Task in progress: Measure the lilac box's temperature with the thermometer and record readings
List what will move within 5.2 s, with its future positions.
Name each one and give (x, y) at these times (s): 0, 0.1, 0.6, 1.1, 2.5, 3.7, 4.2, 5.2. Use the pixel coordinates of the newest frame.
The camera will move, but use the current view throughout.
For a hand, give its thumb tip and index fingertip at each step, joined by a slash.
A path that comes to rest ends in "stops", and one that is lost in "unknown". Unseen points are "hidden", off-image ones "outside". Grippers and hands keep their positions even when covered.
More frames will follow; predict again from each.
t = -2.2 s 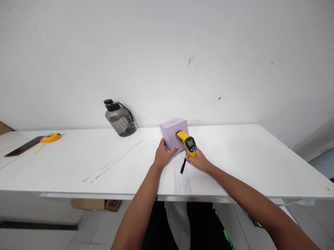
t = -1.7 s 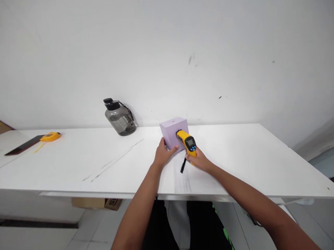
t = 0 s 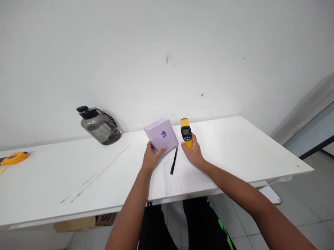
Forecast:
right hand: (182, 143)/(186, 132) (182, 143)/(185, 132) (182, 143)/(185, 132) (181, 143)/(185, 132) (181, 144)/(184, 133) (181, 144)/(184, 133) (181, 144)/(184, 133) (188, 135)/(192, 127)

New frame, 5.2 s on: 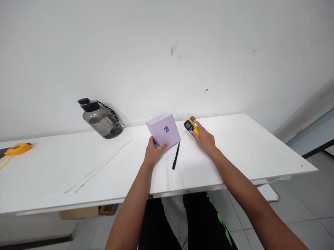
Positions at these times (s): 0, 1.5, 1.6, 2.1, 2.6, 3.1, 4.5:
yellow infrared thermometer: (192, 126) (192, 134) stops
black pen: (176, 156) (194, 153) (192, 154) (192, 146) (189, 148) stops
left hand: (167, 142)/(159, 136) (171, 147)/(158, 136) (171, 147)/(158, 136) (174, 152)/(158, 135) unknown
right hand: (191, 131)/(194, 123) (175, 148)/(174, 151) (175, 150)/(175, 154) (174, 149)/(178, 155) (175, 153)/(182, 157) (174, 153)/(183, 157) (176, 153)/(186, 155)

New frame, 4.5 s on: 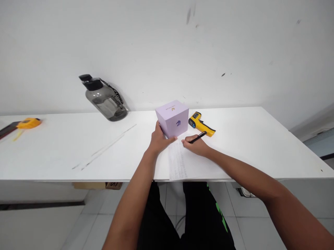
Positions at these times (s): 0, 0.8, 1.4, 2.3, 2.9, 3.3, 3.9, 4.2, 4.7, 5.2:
black pen: (196, 138) (203, 135) (200, 138) (200, 138) (199, 140) (199, 140) (198, 143) (193, 152) (190, 145) (178, 143)
white record sheet: (191, 158) (192, 157) (191, 154) (191, 153) (189, 150) (189, 150) (189, 150) (189, 150) (190, 153) (190, 157)
left hand: (176, 138)/(161, 119) (175, 135)/(161, 120) (174, 133)/(162, 121) (173, 132)/(161, 121) (174, 133)/(161, 121) (173, 133)/(161, 122) (173, 132)/(161, 121) (171, 130)/(158, 121) stops
right hand: (181, 142)/(191, 146) (183, 132)/(188, 140) (181, 134)/(183, 141) (181, 134)/(185, 141) (181, 135)/(184, 141) (181, 135)/(182, 140) (183, 136)/(185, 139) (181, 143)/(181, 144) (189, 135)/(185, 131) (189, 133)/(186, 128)

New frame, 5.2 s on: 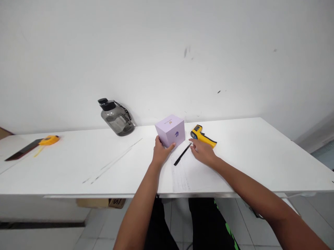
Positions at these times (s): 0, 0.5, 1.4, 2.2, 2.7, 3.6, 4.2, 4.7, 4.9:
yellow infrared thermometer: (202, 137) (201, 136) (188, 139) (186, 140) (186, 141) (197, 132) (201, 131) stops
right hand: (192, 146)/(189, 140) (199, 140)/(202, 136) (183, 152)/(188, 148) (182, 152)/(187, 149) (182, 153)/(187, 149) (190, 141)/(193, 136) (192, 139)/(197, 133) (192, 139)/(199, 131) (192, 139)/(200, 131)

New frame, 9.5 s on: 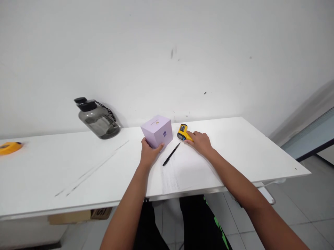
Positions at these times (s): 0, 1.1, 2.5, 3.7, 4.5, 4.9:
black pen: (171, 154) (194, 149) (189, 151) (189, 151) (183, 161) (173, 158)
right hand: (185, 140)/(187, 133) (180, 145)/(180, 146) (175, 154)/(177, 161) (175, 154)/(179, 161) (179, 153)/(175, 151) (180, 151)/(176, 147)

